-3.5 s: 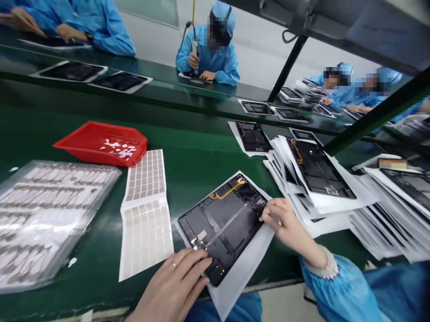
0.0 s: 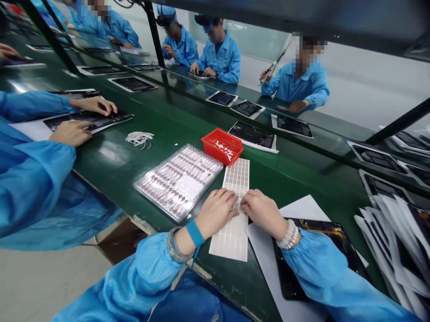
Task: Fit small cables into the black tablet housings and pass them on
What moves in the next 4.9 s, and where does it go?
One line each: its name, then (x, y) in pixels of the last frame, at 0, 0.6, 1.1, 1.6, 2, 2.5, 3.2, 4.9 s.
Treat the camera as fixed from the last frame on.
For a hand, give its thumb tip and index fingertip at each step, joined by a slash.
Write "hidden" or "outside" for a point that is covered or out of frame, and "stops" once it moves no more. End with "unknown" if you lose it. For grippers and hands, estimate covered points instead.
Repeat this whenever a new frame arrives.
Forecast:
small beige tape strip: (239, 203) (285, 243) (285, 242) (284, 242) (284, 242) (287, 243) stops
left hand: (238, 212)/(238, 200) (271, 251)/(281, 248) (270, 249)/(278, 247) (270, 248)/(278, 246) (275, 258)/(284, 246) (281, 254)/(283, 245) (283, 259)/(285, 248) (177, 175)/(175, 181)
right hand: (244, 205)/(243, 209) (290, 242)/(290, 249) (289, 240)/(287, 249) (288, 241)/(288, 251) (288, 241)/(288, 251) (309, 238)/(304, 235) (304, 239)/(301, 244) (273, 232)/(275, 235)

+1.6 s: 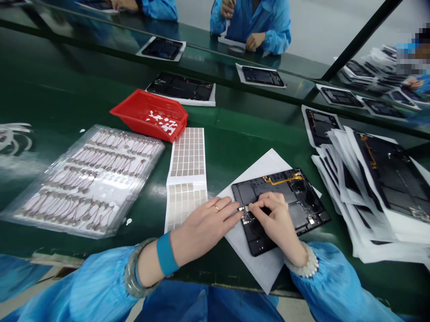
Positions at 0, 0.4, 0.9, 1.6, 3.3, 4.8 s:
left hand: (232, 220)/(241, 214) (240, 226)/(247, 211) (244, 221)/(246, 211) (247, 224)/(249, 212) (75, 179)/(79, 188) (155, 206)/(164, 223)
right hand: (251, 205)/(253, 214) (251, 204)/(252, 214) (269, 196)/(266, 193) (266, 196)/(265, 202) (224, 210)/(233, 208) (176, 212)/(172, 215)

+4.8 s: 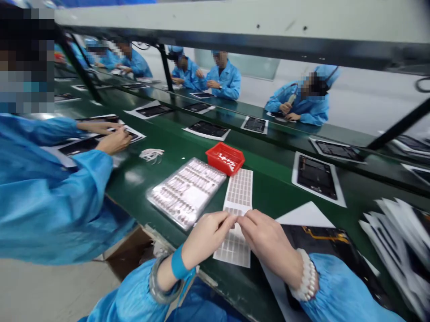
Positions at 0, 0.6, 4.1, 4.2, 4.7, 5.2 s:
black tablet housing on white sheet: (329, 259) (323, 261) (320, 178) stops
small beige tape strip: hidden hidden hidden hidden (240, 212) (281, 263)
small cable with round motor: (238, 217) (375, 290) hidden hidden hidden hidden
left hand: (232, 215)/(231, 230) (301, 294)/(303, 287) (241, 220)/(241, 206) (240, 221)/(240, 206) (242, 219)/(240, 206) (274, 286)/(280, 278)
right hand: (244, 223)/(236, 227) (378, 289)/(377, 299) (308, 266)/(303, 264) (283, 240)/(277, 241) (247, 211)/(246, 217) (286, 260)/(287, 269)

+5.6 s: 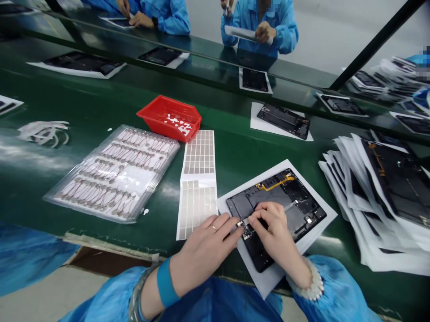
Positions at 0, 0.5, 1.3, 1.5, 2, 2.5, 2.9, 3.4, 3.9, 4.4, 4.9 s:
left hand: (235, 238)/(242, 229) (238, 239)/(243, 226) (241, 243)/(245, 223) (242, 242)/(246, 222) (244, 233)/(245, 222) (245, 233)/(248, 224) (246, 234)/(242, 218) (238, 233)/(243, 224) (114, 171)/(111, 179) (92, 175)/(106, 182) (95, 200)/(111, 188)
right hand: (251, 216)/(250, 224) (251, 216)/(250, 224) (257, 214)/(256, 217) (267, 206)/(265, 204) (265, 206)/(262, 210) (264, 206)/(262, 211) (264, 207)/(262, 211) (265, 212)/(264, 211) (239, 209)/(242, 209) (109, 192)/(114, 204) (87, 192)/(119, 197)

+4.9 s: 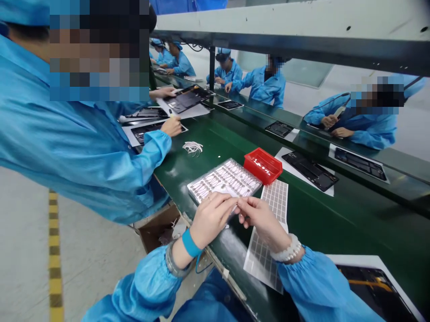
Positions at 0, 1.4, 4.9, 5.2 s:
black tablet housing on white sheet: (373, 292) outside (328, 179) (328, 179)
small cable with round motor: (237, 201) outside hidden hidden
left hand: (232, 205)/(238, 202) outside (266, 229)/(269, 213) (266, 230)/(266, 219)
right hand: (234, 199)/(236, 209) outside outside/(346, 314) (276, 225)/(272, 224)

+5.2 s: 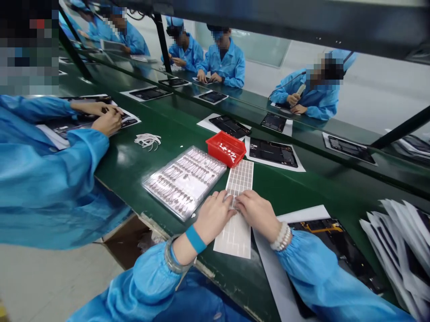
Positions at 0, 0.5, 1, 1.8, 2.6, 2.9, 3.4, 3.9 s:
small beige tape strip: (234, 203) (254, 206) (290, 252) stops
left hand: (233, 210)/(231, 199) (234, 209)/(232, 196) (279, 257)/(286, 255) (278, 256)/(284, 252) (278, 256)/(291, 252) (286, 261)/(289, 253) (288, 263)/(291, 256) (288, 263)/(292, 256)
right hand: (240, 203)/(237, 203) (261, 204)/(259, 209) (298, 248)/(298, 257) (296, 248)/(293, 255) (301, 247)/(299, 250) (314, 245)/(314, 240) (310, 246)/(306, 244) (309, 246)/(306, 244)

